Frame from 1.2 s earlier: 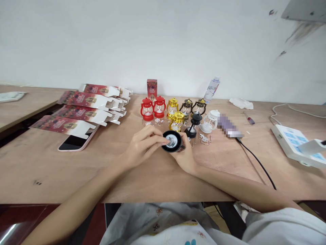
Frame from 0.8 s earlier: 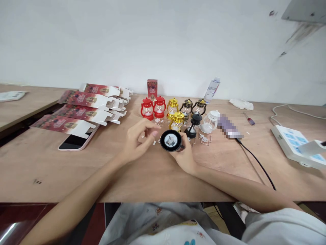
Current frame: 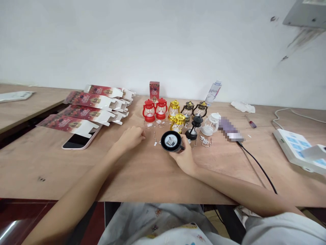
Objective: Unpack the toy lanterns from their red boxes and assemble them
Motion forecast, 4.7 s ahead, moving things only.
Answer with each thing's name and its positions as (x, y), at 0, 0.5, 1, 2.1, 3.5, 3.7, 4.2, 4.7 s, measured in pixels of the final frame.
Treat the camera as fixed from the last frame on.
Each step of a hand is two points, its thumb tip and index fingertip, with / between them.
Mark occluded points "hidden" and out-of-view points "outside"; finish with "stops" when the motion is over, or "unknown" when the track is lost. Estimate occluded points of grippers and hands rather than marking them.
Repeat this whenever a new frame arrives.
left hand: (143, 138)/(143, 138) (142, 135)/(142, 136) (144, 134)/(146, 135) (141, 134)/(144, 136) (159, 130)/(160, 126) (160, 130)/(160, 127) (165, 140)/(164, 137) (170, 142)/(168, 139)

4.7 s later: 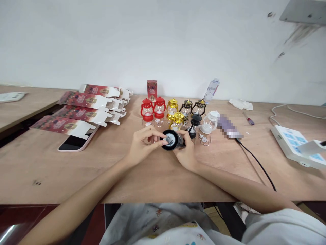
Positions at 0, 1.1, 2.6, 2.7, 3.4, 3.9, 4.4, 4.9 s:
left hand: (169, 142)/(167, 138) (164, 140)/(168, 140) (156, 127)/(156, 128) (159, 131)/(161, 130) (166, 135)/(167, 135) (165, 135)/(167, 134) (162, 136)/(168, 136) (166, 136)/(167, 137)

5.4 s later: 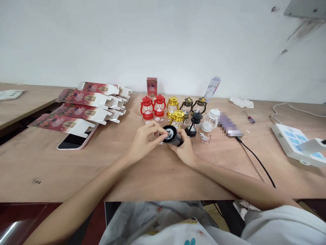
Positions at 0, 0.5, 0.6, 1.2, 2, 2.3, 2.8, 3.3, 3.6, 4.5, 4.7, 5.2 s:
black toy lantern: (173, 136) (172, 136) (172, 136) (171, 136) (171, 137) (171, 137) (171, 137) (171, 137) (171, 137) (174, 136) (180, 131) (179, 131)
left hand: (167, 134)/(168, 135) (166, 134)/(167, 136) (165, 134)/(167, 136) (165, 133)/(167, 136) (166, 135)/(166, 136) (167, 136)/(164, 133) (169, 136)/(165, 129) (169, 136)/(164, 130) (169, 136)/(164, 130) (166, 129)/(161, 130) (161, 129)/(160, 131) (164, 141)/(161, 137)
right hand: (171, 145)/(173, 135) (171, 145)/(172, 135) (171, 145)/(172, 135) (171, 145)/(172, 135) (171, 145)/(172, 135) (171, 145)/(172, 136) (171, 145)/(172, 136) (170, 145)/(172, 136) (170, 145)/(172, 136) (170, 143)/(175, 134) (172, 140)/(179, 131) (172, 140)/(178, 130)

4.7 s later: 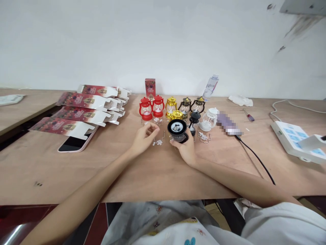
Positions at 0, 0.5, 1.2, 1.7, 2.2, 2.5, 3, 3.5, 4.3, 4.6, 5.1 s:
black toy lantern: (178, 131) (178, 131) (176, 131) (173, 134) (171, 135) (170, 137) (169, 138) (168, 139) (168, 141) stops
small white battery cover: (159, 142) hidden hidden (156, 125) (159, 131) (162, 136) (163, 137) (161, 139) (161, 141) stops
left hand: (159, 129)/(159, 131) (163, 142)/(160, 138) (162, 143)/(160, 143) (154, 124)/(153, 127) (157, 127)/(156, 133) (159, 132)/(159, 137) (158, 133)/(163, 131) (157, 133)/(156, 141) (159, 134)/(154, 140) (158, 134)/(153, 139) (159, 137)/(155, 143)
right hand: (171, 140)/(177, 131) (171, 140)/(177, 130) (171, 141)/(177, 132) (170, 144)/(174, 134) (169, 144)/(172, 135) (168, 145)/(171, 136) (167, 146)/(169, 137) (167, 146)/(169, 137) (167, 148)/(167, 138) stops

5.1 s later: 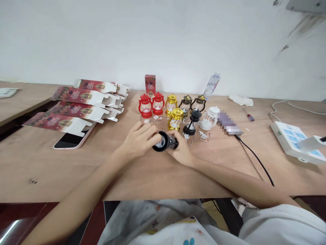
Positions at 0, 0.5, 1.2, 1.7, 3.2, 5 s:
small white battery cover: (159, 142) (160, 143) (162, 142) (163, 141) (164, 138) (165, 136)
left hand: (158, 135)/(155, 142) (159, 136)/(156, 141) (164, 137)/(166, 133) (161, 132)/(165, 132) (158, 130)/(159, 125) unknown

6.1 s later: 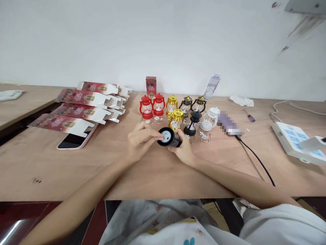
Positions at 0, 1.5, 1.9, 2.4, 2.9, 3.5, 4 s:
black toy lantern: (170, 138) (169, 139) (170, 139) (170, 133) (172, 130) (179, 133) (176, 133)
small white battery cover: (166, 137) (165, 138) (165, 138) (165, 129) hidden hidden hidden
left hand: (162, 137)/(164, 138) (159, 139)/(164, 140) (160, 141)/(164, 141) (161, 142)/(166, 130) (159, 131)/(155, 132) (162, 138)/(161, 144) (158, 140)/(156, 141)
right hand: (168, 147)/(170, 137) (168, 146)/(170, 136) (169, 146)/(170, 136) (165, 144)/(171, 132) (172, 138)/(181, 129) (168, 140)/(177, 126) (166, 141)/(175, 125)

